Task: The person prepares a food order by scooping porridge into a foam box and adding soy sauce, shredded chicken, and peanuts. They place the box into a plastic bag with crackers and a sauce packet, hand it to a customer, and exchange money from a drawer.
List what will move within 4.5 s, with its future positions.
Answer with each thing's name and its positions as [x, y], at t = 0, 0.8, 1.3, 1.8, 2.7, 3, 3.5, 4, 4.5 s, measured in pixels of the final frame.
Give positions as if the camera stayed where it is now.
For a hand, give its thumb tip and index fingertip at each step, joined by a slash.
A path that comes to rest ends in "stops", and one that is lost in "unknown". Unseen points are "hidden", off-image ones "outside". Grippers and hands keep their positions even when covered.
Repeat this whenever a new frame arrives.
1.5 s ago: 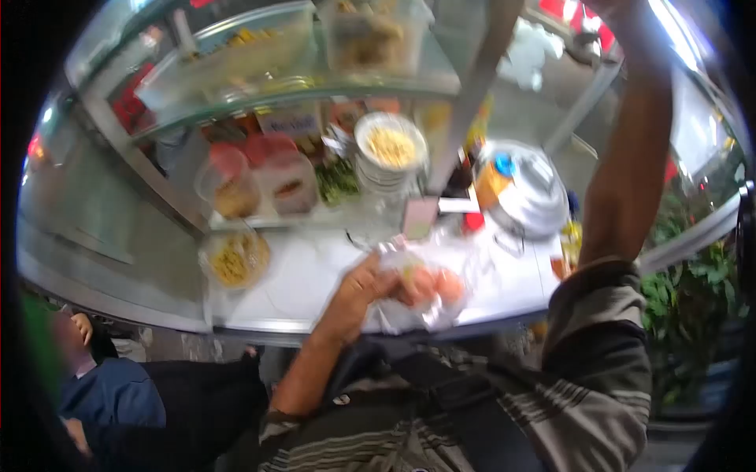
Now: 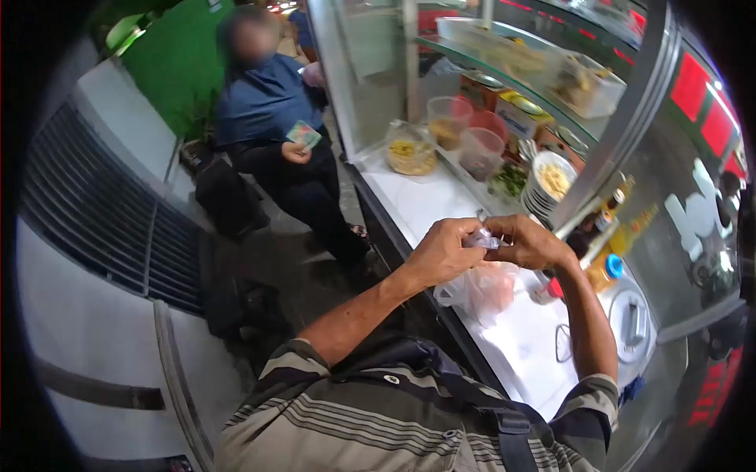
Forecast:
clear plastic bag of food: [482, 283] [356, 253] [328, 224] [294, 184] [316, 132] stops
green banknote: [304, 136] [276, 157] [259, 151] [286, 140] [435, 371] [442, 337] hidden hidden hidden
metal cash drawer: hidden hidden hidden hidden [416, 337] [402, 346] [405, 347] [399, 341] hidden
purple banknote: hidden hidden hidden hidden [394, 309] [394, 309] [390, 327] [360, 253] [304, 157]
left hand: [483, 252]/[483, 247] [346, 245]/[356, 246] [318, 221]/[331, 216] [308, 201]/[328, 197] [392, 344]/[394, 348] [369, 355]/[371, 352] [372, 357]/[374, 353] [379, 356]/[377, 353] [419, 324]/[416, 325]
right hand: [488, 257]/[479, 231] [290, 164]/[303, 174] [272, 152]/[275, 164] [284, 145]/[294, 145] [442, 377]/[444, 381] [428, 355]/[434, 351] [411, 341]/[409, 332] [412, 311]/[414, 310] [346, 181]/[349, 195]

